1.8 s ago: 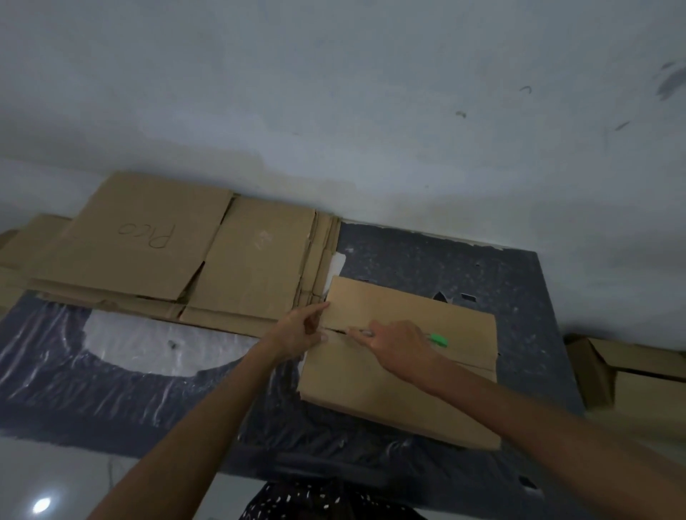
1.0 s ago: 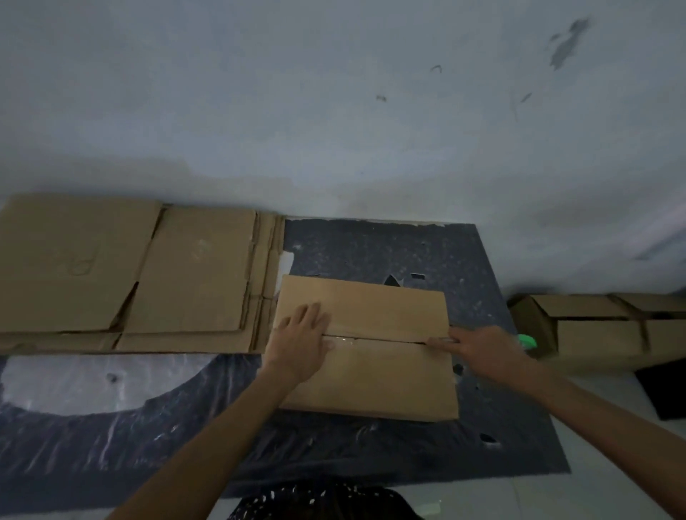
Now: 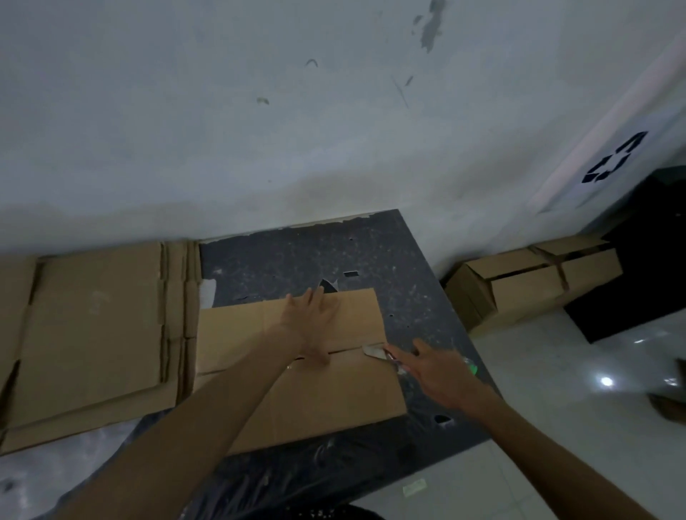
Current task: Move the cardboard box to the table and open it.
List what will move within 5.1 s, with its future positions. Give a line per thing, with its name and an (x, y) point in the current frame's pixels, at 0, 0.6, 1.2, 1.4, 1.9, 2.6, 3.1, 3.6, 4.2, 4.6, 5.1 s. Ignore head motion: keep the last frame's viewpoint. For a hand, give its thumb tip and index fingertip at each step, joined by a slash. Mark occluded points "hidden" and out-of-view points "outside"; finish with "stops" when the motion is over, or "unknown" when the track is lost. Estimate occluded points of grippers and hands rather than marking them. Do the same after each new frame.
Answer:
green utility knife: (418, 359) (427, 362) (431, 341) (432, 343) (398, 322) (414, 344) (412, 348) (396, 355) (172, 401) (143, 412) (143, 411)
left hand: (329, 358)/(334, 294) (330, 353)/(334, 295) (328, 361)/(334, 302) (343, 347)/(331, 300) (362, 356)/(357, 354) (370, 367)/(354, 365) (374, 366)/(357, 365) (360, 353)/(358, 345) (197, 386)/(180, 400) (177, 393)/(168, 398) (178, 389)/(165, 389)
right hand: (411, 375)/(388, 343) (407, 349)/(411, 349) (420, 332)/(421, 332) (405, 334)/(411, 327) (364, 339)/(395, 309) (415, 342)/(397, 329) (411, 342)/(392, 341) (382, 337)/(383, 331) (244, 368)/(216, 306) (240, 368)/(203, 312) (238, 369)/(205, 318)

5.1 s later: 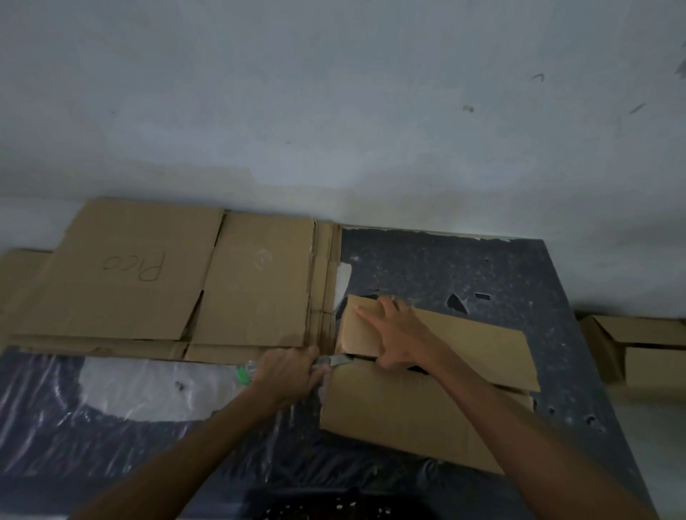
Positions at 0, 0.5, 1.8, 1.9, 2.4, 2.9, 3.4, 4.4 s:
brown cardboard box: (429, 381) (432, 381) (429, 389) (429, 388) (429, 388) (428, 387) (433, 390) (444, 401)
green utility knife: (295, 368) (296, 362) (294, 350) (294, 349) (302, 351) (302, 360) hidden hidden
left hand: (327, 360)/(311, 354) (342, 362)/(320, 351) (326, 343)/(306, 359) (327, 344)/(306, 359) (332, 345)/(312, 360) (330, 353)/(307, 372) (271, 430)/(266, 419) (437, 334)/(408, 273)
right hand: (379, 359)/(357, 302) (382, 357)/(358, 303) (345, 382)/(366, 371) (339, 392)/(364, 369) (343, 387)/(362, 374) (340, 383)/(355, 375) (350, 387)/(357, 365) (418, 502)/(512, 440)

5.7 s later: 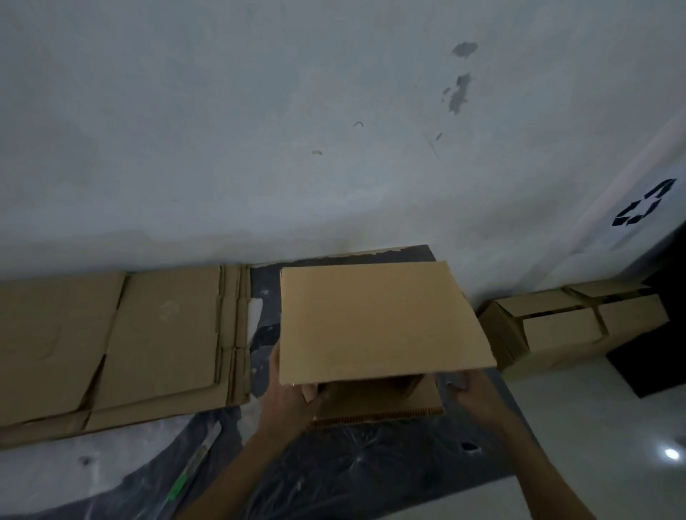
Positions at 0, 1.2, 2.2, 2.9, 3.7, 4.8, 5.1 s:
brown cardboard box: (377, 332) (381, 320) (371, 315) (371, 318) (345, 344) (303, 344) (283, 362)
left hand: (338, 388)/(315, 357) (313, 385)/(306, 372) (252, 332)/(276, 345) (305, 343)/(329, 355) (297, 481)/(320, 438) (174, 305)/(180, 289) (98, 350)/(134, 344)
right hand: (425, 381)/(433, 371) (330, 402)/(329, 341) (264, 381)/(284, 332) (304, 348)/(323, 335) (314, 374)/(304, 354) (280, 363)/(275, 341) (258, 395)/(224, 372)

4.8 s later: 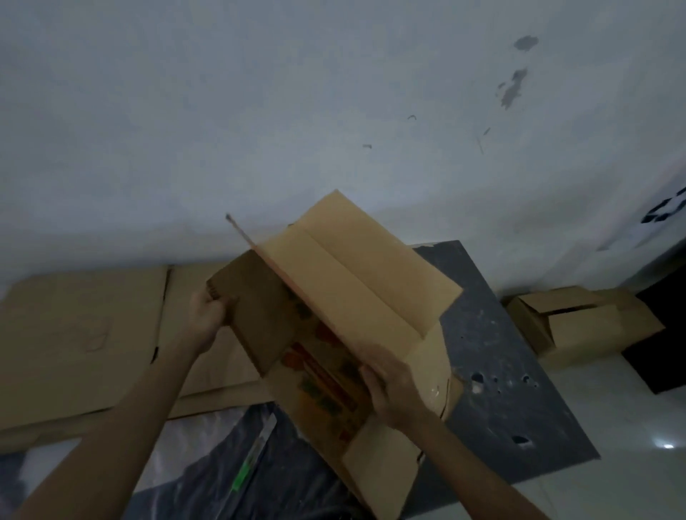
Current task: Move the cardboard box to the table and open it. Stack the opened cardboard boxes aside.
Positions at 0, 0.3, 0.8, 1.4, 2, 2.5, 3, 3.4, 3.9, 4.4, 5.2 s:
brown cardboard box: (343, 338) (321, 356) (326, 365) (256, 330) (195, 362) (117, 337) stops
left hand: (235, 297)/(239, 281) (162, 342)/(191, 336) (263, 386)/(257, 388) (189, 392)/(186, 386) (100, 405)/(100, 427) outside/(8, 453) outside outside outside outside outside
right hand: (360, 355)/(351, 334) (314, 388)/(282, 365) (393, 375)/(429, 373) (361, 340)/(371, 321) (251, 324)/(266, 300) (130, 355)/(140, 325) outside outside outside outside outside

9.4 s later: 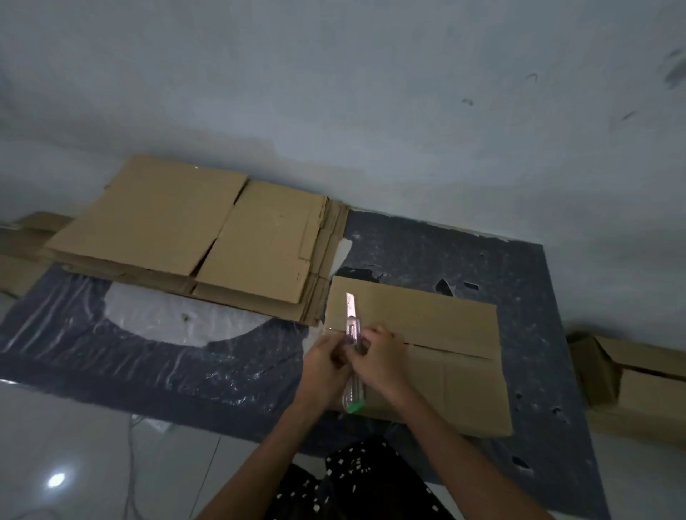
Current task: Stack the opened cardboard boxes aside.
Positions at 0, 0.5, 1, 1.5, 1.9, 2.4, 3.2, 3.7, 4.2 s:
green utility knife: (353, 354) (376, 339) (376, 344) (408, 348) (553, 391) (532, 399) (532, 406) (536, 402) (534, 398)
brown cardboard box: (418, 354) (414, 356) (408, 354) (407, 356) (406, 357) (402, 356) (402, 353) (401, 357) (401, 359)
left hand: (353, 358)/(356, 346) (334, 332)/(317, 305) (333, 333)/(323, 294) (338, 330)/(323, 295) (338, 330)/(323, 297) (430, 354)/(442, 305) (462, 367)/(473, 311) stops
right hand: (344, 340)/(351, 343) (378, 335)/(340, 315) (364, 336)/(334, 315) (394, 343)/(363, 326) (522, 387)/(483, 355) (524, 391)/(512, 351) (521, 393)/(512, 375) (530, 384)/(515, 373) (534, 384)/(513, 374)

